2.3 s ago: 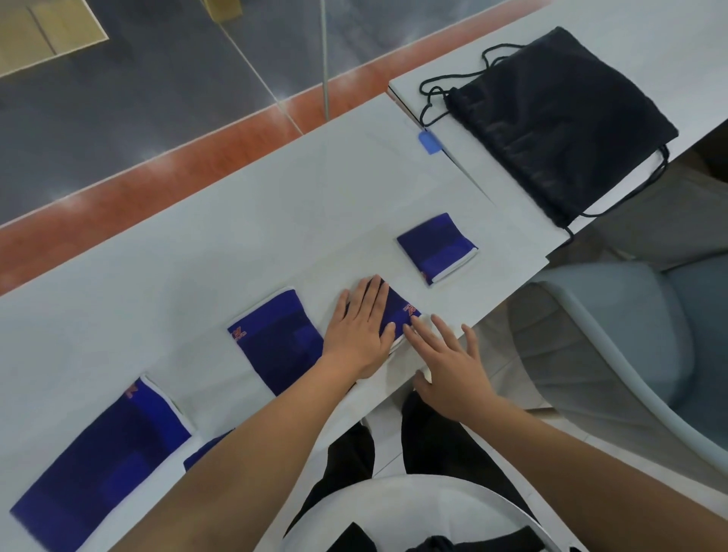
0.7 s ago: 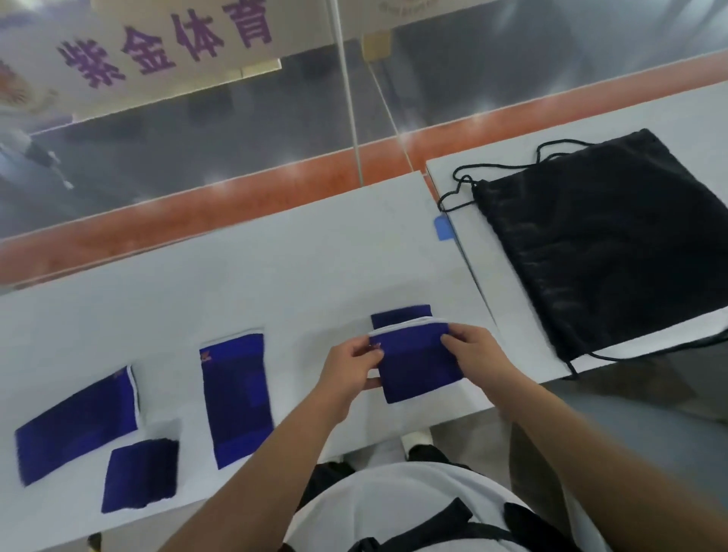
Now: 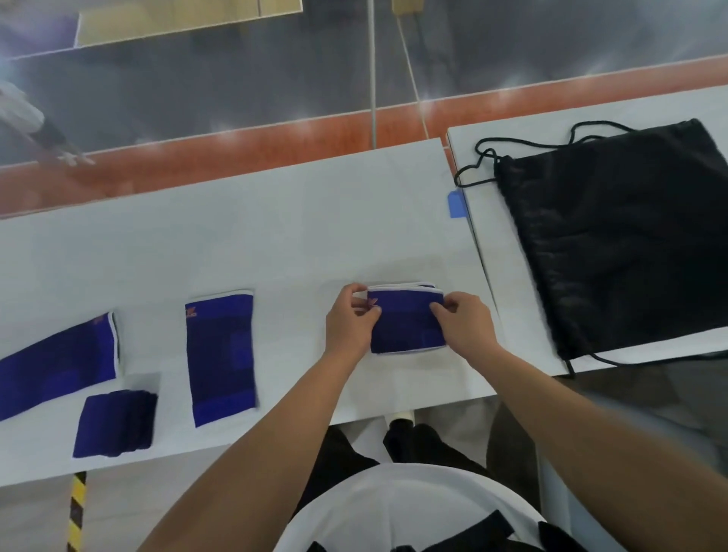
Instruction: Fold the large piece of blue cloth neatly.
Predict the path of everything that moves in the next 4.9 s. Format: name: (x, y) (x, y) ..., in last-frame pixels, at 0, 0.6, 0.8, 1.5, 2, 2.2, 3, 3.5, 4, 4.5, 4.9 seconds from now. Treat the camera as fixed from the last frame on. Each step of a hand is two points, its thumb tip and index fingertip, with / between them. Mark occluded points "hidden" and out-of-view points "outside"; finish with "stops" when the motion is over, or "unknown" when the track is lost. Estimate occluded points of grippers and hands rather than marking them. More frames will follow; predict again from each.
blue cloth with white trim: (221, 357) (221, 357) (221, 357) (225, 359) (234, 362) (238, 362) (232, 353) (217, 372) (242, 367) stops
left hand: (376, 304)/(367, 287) (400, 325)/(389, 286) (386, 319)/(385, 273) (231, 362)/(228, 326) (248, 337)/(253, 302) (237, 308)/(238, 274) (200, 322)/(212, 298) (202, 359)/(188, 356) (244, 399)/(267, 353) (265, 422)/(273, 364) (266, 431)/(276, 360)
right hand: (436, 302)/(436, 311) (413, 324)/(418, 284) (410, 319)/(410, 277) (237, 414)/(232, 374) (243, 454)/(259, 413) (240, 465)/(261, 413) (203, 406)/(231, 366) (209, 415)/(233, 369) (246, 446)/(262, 390) (246, 426)/(260, 384) (258, 430)/(267, 383)

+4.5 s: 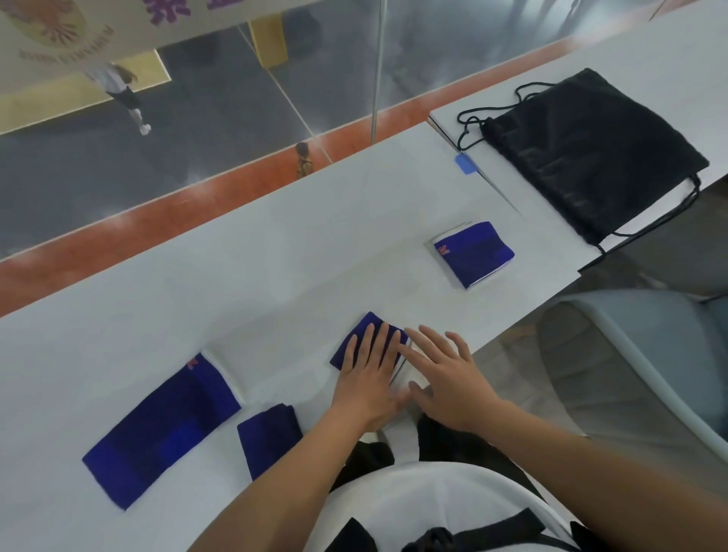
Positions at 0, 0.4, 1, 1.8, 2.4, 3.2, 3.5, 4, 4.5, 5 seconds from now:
blue cloth with white trim: (370, 345) (370, 344) (376, 354) (499, 289) (494, 245) (475, 248) (471, 248) (414, 279) (409, 284) (409, 284)
blue cloth with white trim: (163, 430) (163, 430) (163, 430) (163, 430) (163, 430) (163, 430) (163, 430) (163, 430) (163, 430) (173, 418)
left hand: (411, 379)/(393, 330) (416, 386)/(391, 328) (352, 356)/(341, 347) (471, 281)/(464, 268) (475, 261)/(454, 238) (480, 252)/(455, 228) (475, 255)/(451, 228) (421, 286)/(392, 262) (231, 346)/(199, 326) (208, 393)/(183, 372)
right hand: (407, 381)/(396, 346) (412, 385)/(399, 345) (426, 386)/(403, 348) (513, 263)/(502, 263) (520, 238)/(517, 224) (489, 249)/(474, 225) (482, 249)/(470, 221) (428, 279)/(410, 253) (334, 319)/(315, 296) (239, 385)/(230, 376)

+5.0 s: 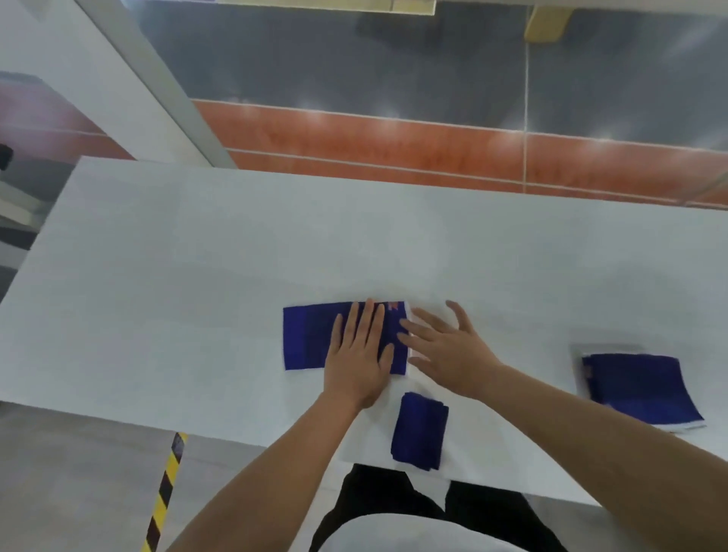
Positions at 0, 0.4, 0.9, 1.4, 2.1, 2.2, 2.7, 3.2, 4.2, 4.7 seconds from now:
blue cloth with white trim: (344, 337) (407, 330) (413, 327) (418, 321) (456, 329) (460, 328) (460, 339) (454, 334) (682, 436) (651, 399)
left hand: (386, 343)/(373, 309) (381, 305)/(376, 272) (366, 324)/(339, 286) (390, 313)/(384, 303) (489, 339)/(479, 340) (476, 326)/(477, 317) (465, 328)/(465, 290) (446, 320)/(440, 312) (653, 428)/(632, 412) (653, 430)/(639, 434)
right hand: (416, 357)/(406, 340) (479, 363)/(474, 347) (439, 354)/(423, 334) (433, 355)/(419, 329) (505, 384)/(498, 347) (507, 382)/(501, 343) (493, 388)/(481, 344) (494, 390)/(481, 342) outside/(712, 417) (642, 357)/(619, 352)

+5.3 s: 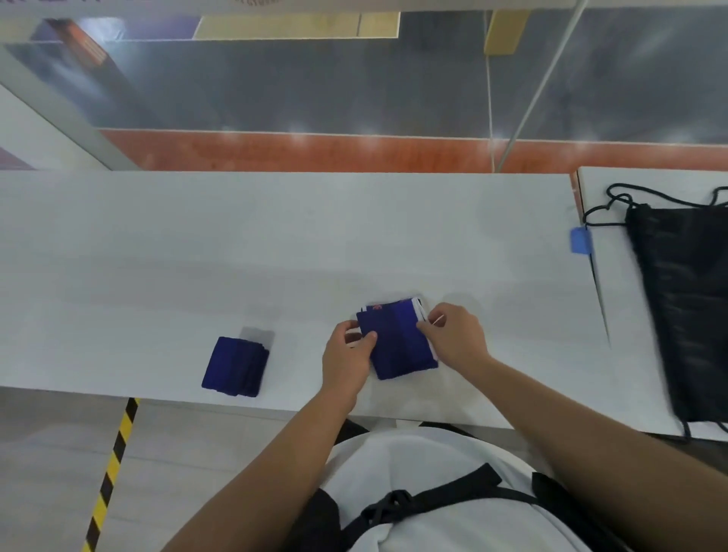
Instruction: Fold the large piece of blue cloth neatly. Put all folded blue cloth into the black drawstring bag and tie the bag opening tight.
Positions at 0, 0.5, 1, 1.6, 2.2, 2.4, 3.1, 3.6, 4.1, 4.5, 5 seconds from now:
blue cloth with white trim: (398, 338) (351, 349) (355, 346) (347, 343) (346, 344) (335, 348) (348, 326) (348, 326) (348, 343) (359, 351) (375, 409)
small folded dark blue cloth bundle: (235, 366) (235, 366) (235, 366) (235, 366) (250, 371) (255, 372) (291, 369) (357, 350) (359, 349) (367, 354) (387, 404)
left hand: (372, 330)/(360, 321) (326, 327)/(329, 326) (329, 323)/(332, 314) (226, 353)/(222, 334) (249, 372)/(249, 363) (256, 370)/(249, 350) (291, 374)/(298, 345) (348, 342)/(348, 330) (350, 333)/(338, 309) (368, 343)/(355, 315) (392, 396)/(404, 357)
right hand: (423, 323)/(429, 328) (383, 347)/(388, 345) (390, 346)/(395, 345) (319, 347)/(336, 313) (308, 354)/(336, 313) (318, 350)/(346, 310) (292, 378)/(313, 346) (359, 352)/(373, 334) (369, 345)/(394, 327) (374, 357)/(411, 348) (387, 409)/(422, 419)

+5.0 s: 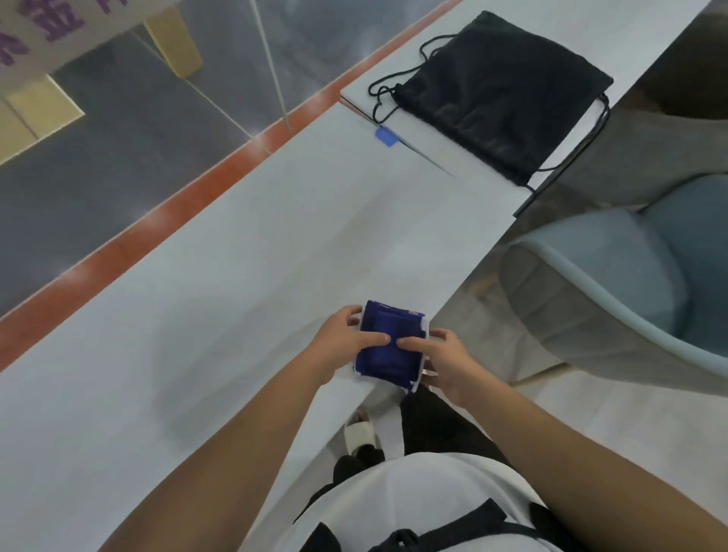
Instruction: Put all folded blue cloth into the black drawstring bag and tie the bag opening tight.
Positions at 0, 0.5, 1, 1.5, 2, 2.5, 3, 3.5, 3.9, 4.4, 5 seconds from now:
blue cloth with white trim: (391, 345) (447, 320) (623, 190) (658, 118) (632, 129) (701, 119) (718, 92) (592, 67) (590, 86) hidden hidden
small folded dark blue cloth bundle: (390, 347) (433, 328) (567, 219) (605, 178) (591, 185) (648, 169) (653, 147) (548, 103) hidden hidden hidden
black drawstring bag: (504, 97) (504, 97) (504, 97) (506, 86) (485, 75) (487, 113) (542, 75) (525, 55) (527, 56) (481, 113) (511, 70)
left hand: (389, 336)/(367, 308) (427, 317)/(409, 298) (507, 174)/(511, 195) (469, 143)/(475, 123) (482, 140)/(480, 121) (541, 163)/(561, 143) (564, 80)/(590, 49) (540, 66)/(565, 23) (548, 98)/(593, 46) (501, 213)/(505, 180) (470, 123)/(472, 112)
right hand: (394, 347)/(419, 331) (435, 324)/(446, 310) (577, 220)/(589, 199) (617, 180)/(633, 155) (601, 181)/(615, 170) (666, 162)/(670, 160) (674, 146)/(673, 142) (555, 95)/(547, 116) (560, 108)/(562, 125) (590, 156)/(566, 132) (612, 60)/(607, 62)

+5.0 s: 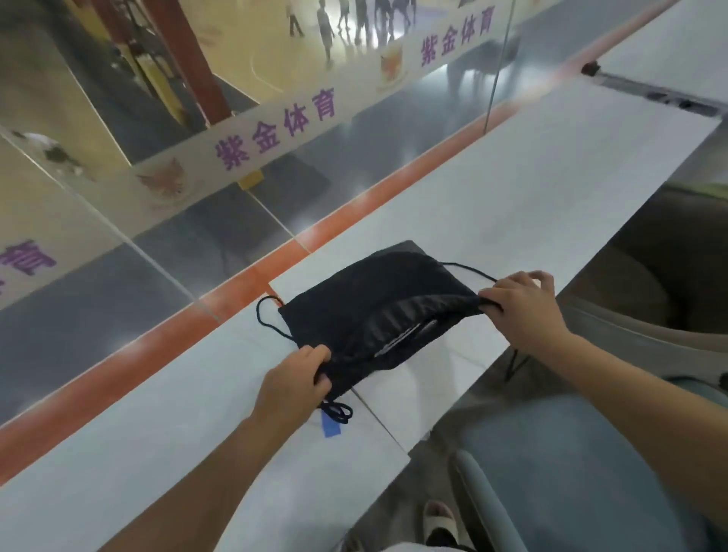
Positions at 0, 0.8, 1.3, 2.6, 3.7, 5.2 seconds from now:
black drawstring bag: (375, 315) (293, 316) (305, 351) (311, 379) (328, 390) hidden
left hand: (321, 376)/(325, 363) (155, 257)/(153, 242) (184, 305)/(193, 311) (201, 322)/(205, 362) (256, 402)/(235, 365) unknown
right hand: (488, 303)/(485, 304) (404, 197)/(396, 198) (411, 269)/(414, 263) (410, 308)/(419, 340) (404, 359)/(404, 322) unknown

